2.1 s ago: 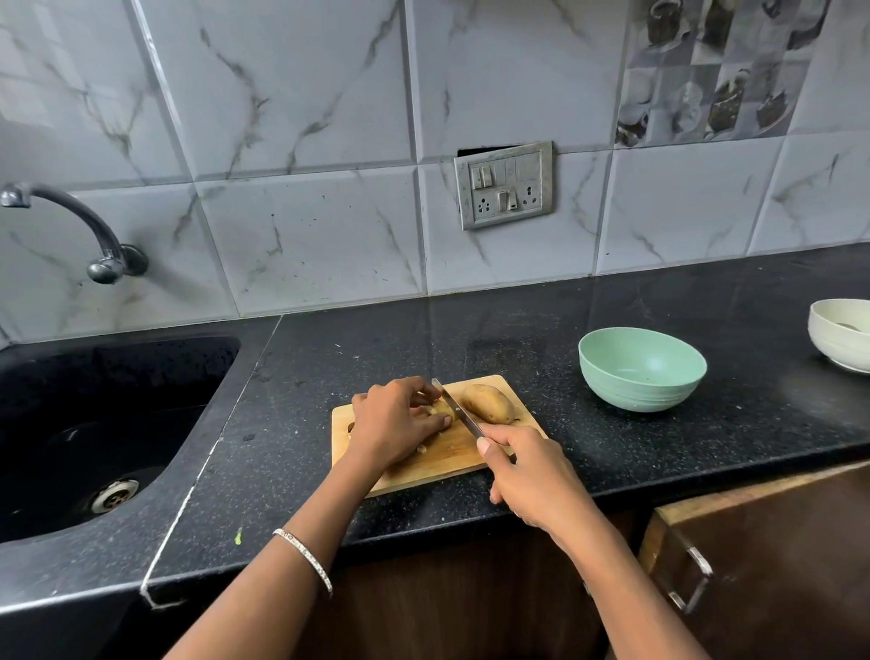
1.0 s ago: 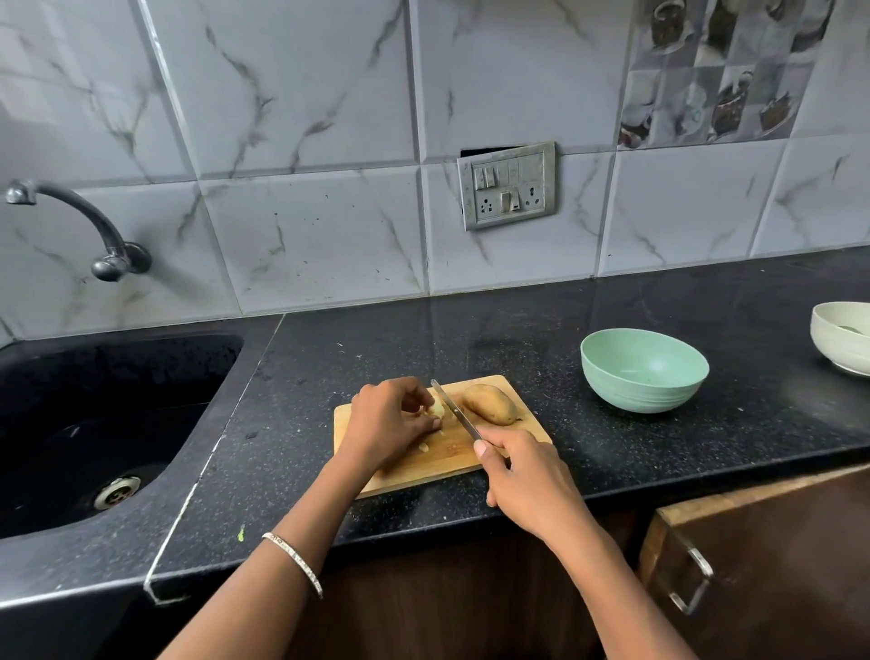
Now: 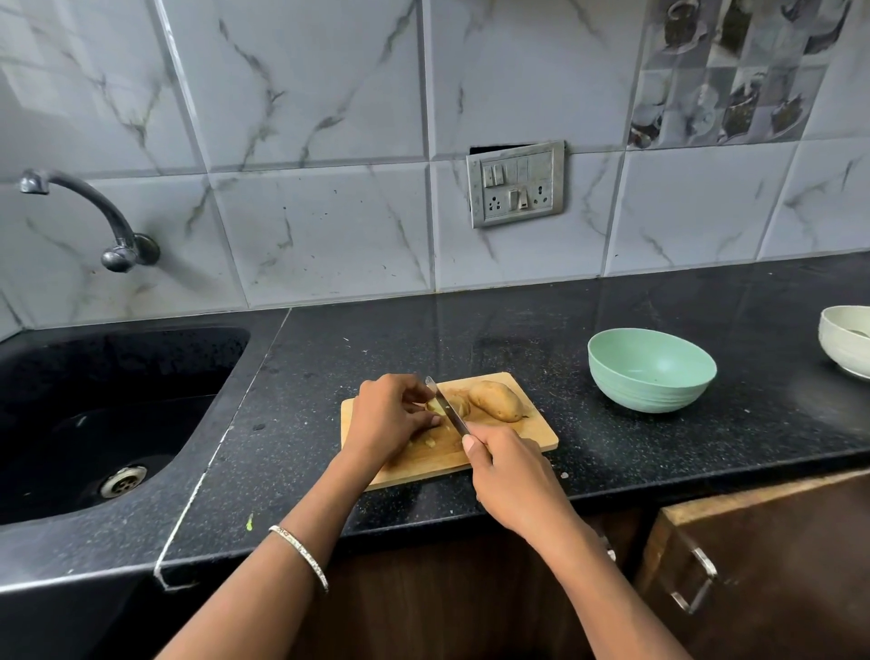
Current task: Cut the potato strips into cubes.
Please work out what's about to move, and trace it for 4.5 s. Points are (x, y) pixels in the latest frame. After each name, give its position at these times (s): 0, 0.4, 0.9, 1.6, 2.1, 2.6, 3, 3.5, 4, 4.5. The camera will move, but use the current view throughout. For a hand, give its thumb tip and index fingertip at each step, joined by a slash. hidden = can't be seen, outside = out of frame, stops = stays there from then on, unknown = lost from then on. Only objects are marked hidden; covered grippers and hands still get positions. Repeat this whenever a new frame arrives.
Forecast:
small kitchen knife: (458, 423) (452, 420) (447, 430) (445, 422) (443, 421) (439, 421) (438, 424) (461, 435) (465, 420) (454, 439)
bunch of cut potato pieces: (434, 407) (435, 408) (437, 407) (430, 408) (432, 408) (434, 406) (433, 407) (429, 407) (412, 419) (416, 419)
left hand: (439, 421)/(431, 399) (437, 416)/(431, 401) (429, 414)/(432, 404) (424, 420)/(423, 405) (428, 417)/(427, 408) (425, 416)/(427, 407) (422, 414)/(426, 407) (418, 414)/(420, 403) (385, 393)/(415, 383) (406, 418)/(439, 418)
right hand: (469, 430)/(456, 428) (463, 428)/(462, 455) (451, 432)/(450, 447) (455, 429)/(445, 440) (451, 429)/(451, 454) (444, 424)/(444, 439) (442, 430)/(443, 446) (482, 442)/(483, 471) (472, 429)/(468, 434) (463, 446)/(461, 465)

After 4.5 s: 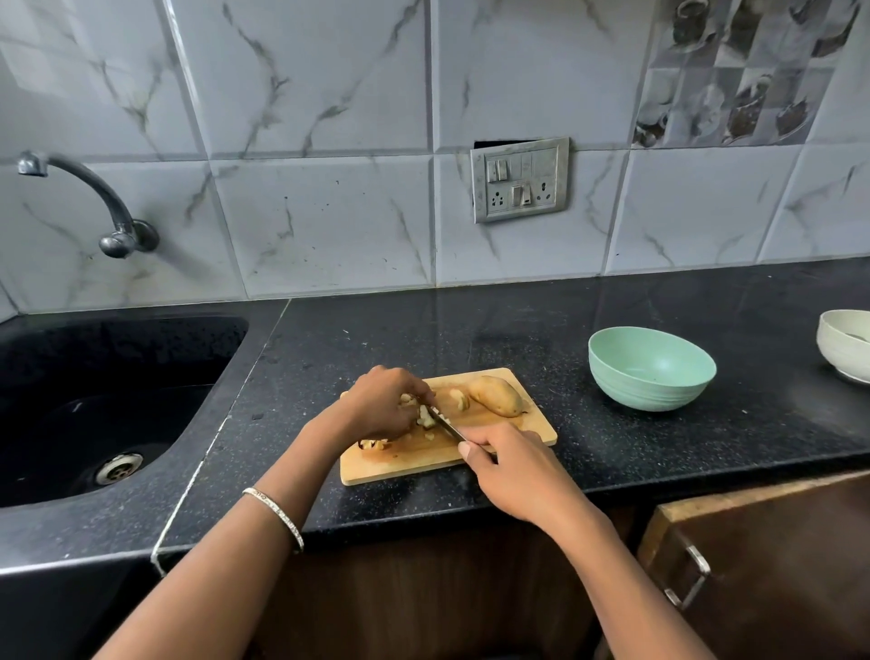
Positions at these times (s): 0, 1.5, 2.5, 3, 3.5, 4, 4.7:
small kitchen knife: (454, 433) (515, 402) (489, 414) (469, 423) (466, 421) (468, 415) (495, 405)
bunch of cut potato pieces: (416, 412) (407, 415) (430, 423) (431, 424) (422, 422) (363, 423) (363, 423)
left hand: (406, 410)/(439, 411) (407, 378)/(416, 378) (451, 401)/(435, 401) (442, 400)/(441, 400) (421, 388)/(419, 399) (398, 378)/(419, 360) (470, 393)/(460, 383)
right hand: (463, 439)/(461, 459) (534, 414)/(522, 400) (505, 422)/(490, 407) (481, 432)/(470, 404) (482, 429)/(469, 398) (483, 424)/(470, 394) (509, 417)/(496, 391)

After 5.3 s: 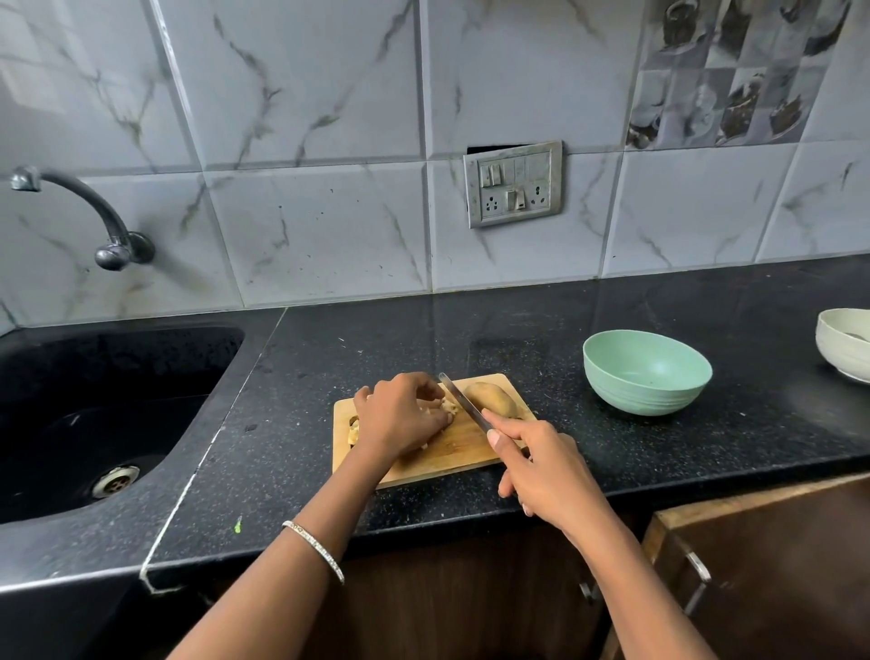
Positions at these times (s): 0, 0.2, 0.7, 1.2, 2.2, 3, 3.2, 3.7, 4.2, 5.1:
small kitchen knife: (477, 416) (471, 417) (473, 423) (465, 424) (473, 414) (448, 436) (471, 431) (488, 415) (498, 413) (484, 422)
left hand: (450, 404)/(440, 389) (452, 402)/(439, 388) (452, 405)/(436, 393) (441, 404)/(435, 400) (426, 398)/(422, 401) (410, 407)/(425, 405) (410, 400)/(410, 394) (446, 382)/(446, 371) (412, 379)/(420, 387) (447, 391)/(443, 393)
right hand: (491, 426)/(480, 401) (486, 425)/(473, 401) (488, 429)/(476, 405) (477, 432)/(466, 408) (486, 423)/(474, 400) (461, 441)/(444, 419) (490, 437)/(476, 420) (508, 424)/(498, 402) (515, 421)/(504, 399) (499, 430)/(487, 411)

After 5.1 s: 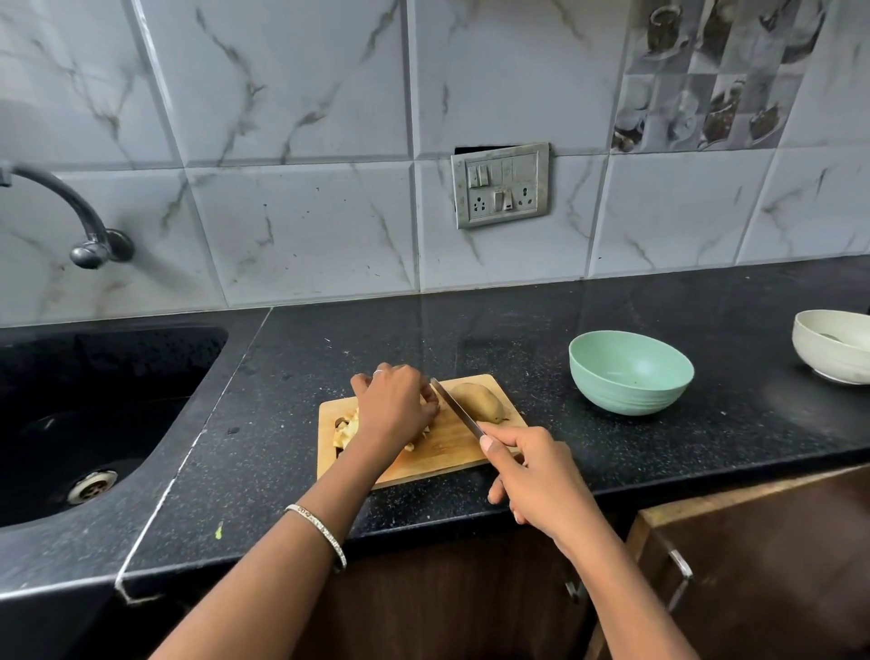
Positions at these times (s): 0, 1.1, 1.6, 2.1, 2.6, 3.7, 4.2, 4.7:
small kitchen knife: (470, 423) (470, 416) (434, 435) (444, 437) (459, 439) (458, 449) (469, 431) (427, 454)
bunch of cut potato pieces: (348, 429) (400, 431) (378, 429) (376, 435) hidden (353, 461) (353, 461) (367, 435)
left hand: (434, 392)/(430, 394) (417, 397)/(409, 398) (379, 436)/(367, 396) (388, 413)/(380, 394) (417, 417)/(409, 417) (422, 406)/(413, 415) (390, 395)/(393, 397) (392, 450)/(380, 402)
right hand: (486, 432)/(474, 412) (489, 424)/(478, 408) (450, 437)/(439, 422) (461, 444)/(449, 424) (478, 448)/(465, 426) (474, 457)/(491, 498) (487, 438)/(471, 432) (445, 458)/(431, 460)

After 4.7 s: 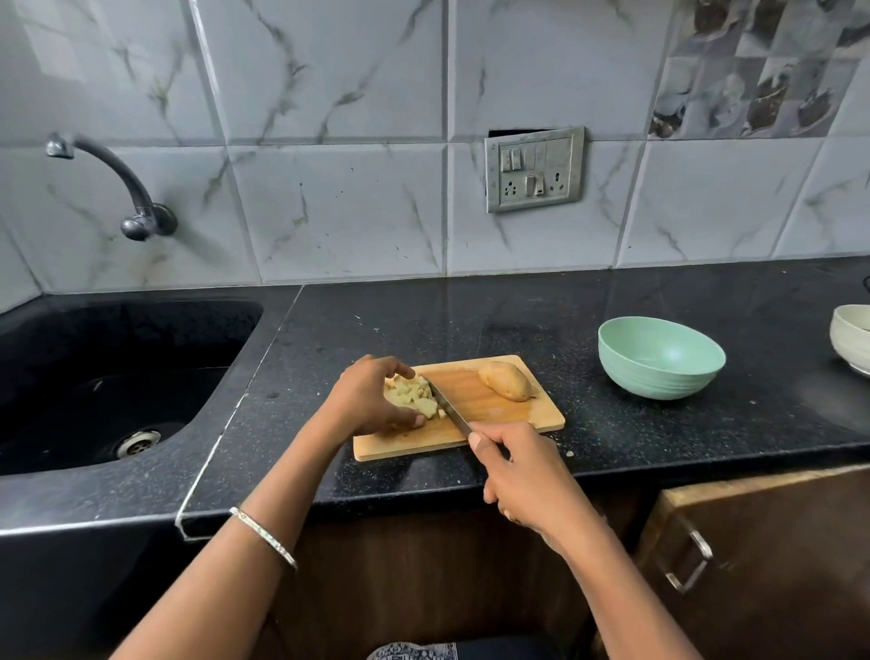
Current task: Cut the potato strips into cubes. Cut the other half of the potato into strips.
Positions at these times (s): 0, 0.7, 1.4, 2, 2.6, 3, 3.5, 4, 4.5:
small kitchen knife: (459, 422) (458, 418) (448, 416) (450, 381) (448, 399) (479, 402) (434, 418) (442, 412) (506, 399)
bunch of cut potato pieces: (411, 396) (403, 401) (402, 399) (403, 397) (404, 404) (404, 404) (393, 405) (398, 400) (398, 400)
left hand: (424, 420)/(412, 375) (387, 393)/(394, 370) (388, 389)/(389, 377) (373, 350)/(374, 356) (394, 370)/(402, 365) (400, 350)/(401, 357) (382, 347)/(382, 355) (409, 389)/(430, 382) (406, 364)/(400, 373)
right hand: (478, 427)/(463, 429) (473, 425)/(461, 408) (463, 422)/(453, 411) (465, 382)/(458, 386) (462, 399)/(450, 387) (491, 406)/(484, 393) (448, 423)/(437, 419) (453, 416)/(444, 396) (521, 407)/(508, 388)

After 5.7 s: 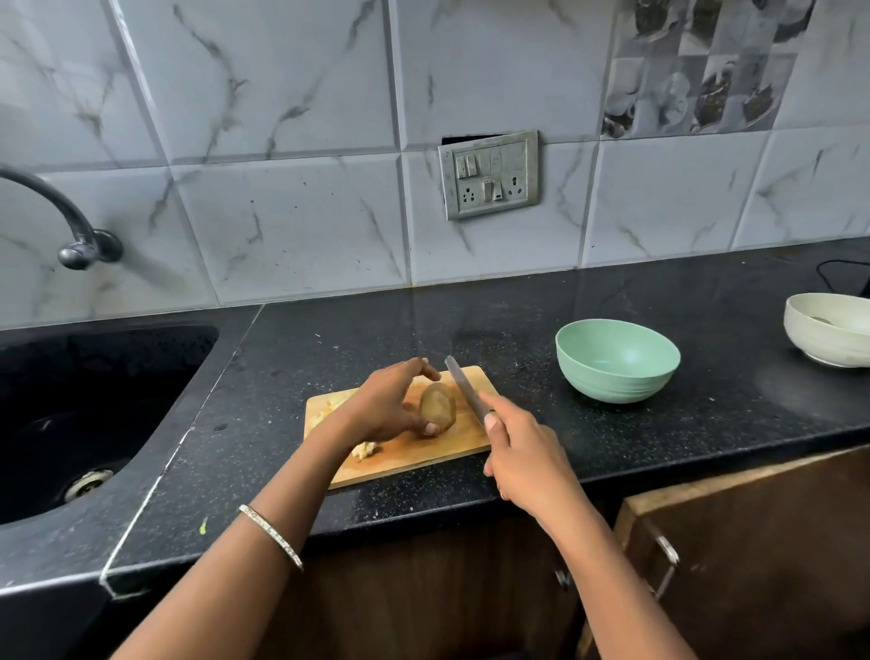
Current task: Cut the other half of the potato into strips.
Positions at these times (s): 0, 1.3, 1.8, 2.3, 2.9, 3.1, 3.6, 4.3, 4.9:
small kitchen knife: (477, 404) (446, 384) (447, 387) (447, 391) (456, 404) (458, 412) (459, 420) stops
left hand: (437, 429)/(437, 378) (457, 433)/(444, 392) (451, 435)/(440, 396) (451, 440)/(441, 398) (449, 441)/(441, 400) (450, 440)/(441, 399) (453, 440)/(441, 399) (450, 437)/(440, 398) (449, 432)/(472, 411)
right hand: (489, 409)/(480, 380) (464, 406)/(452, 370) (467, 415)/(455, 380) (463, 424)/(457, 376) (472, 441)/(462, 386) (473, 450)/(465, 390) (481, 466)/(468, 399) (472, 457)/(460, 395) (482, 456)/(466, 404)

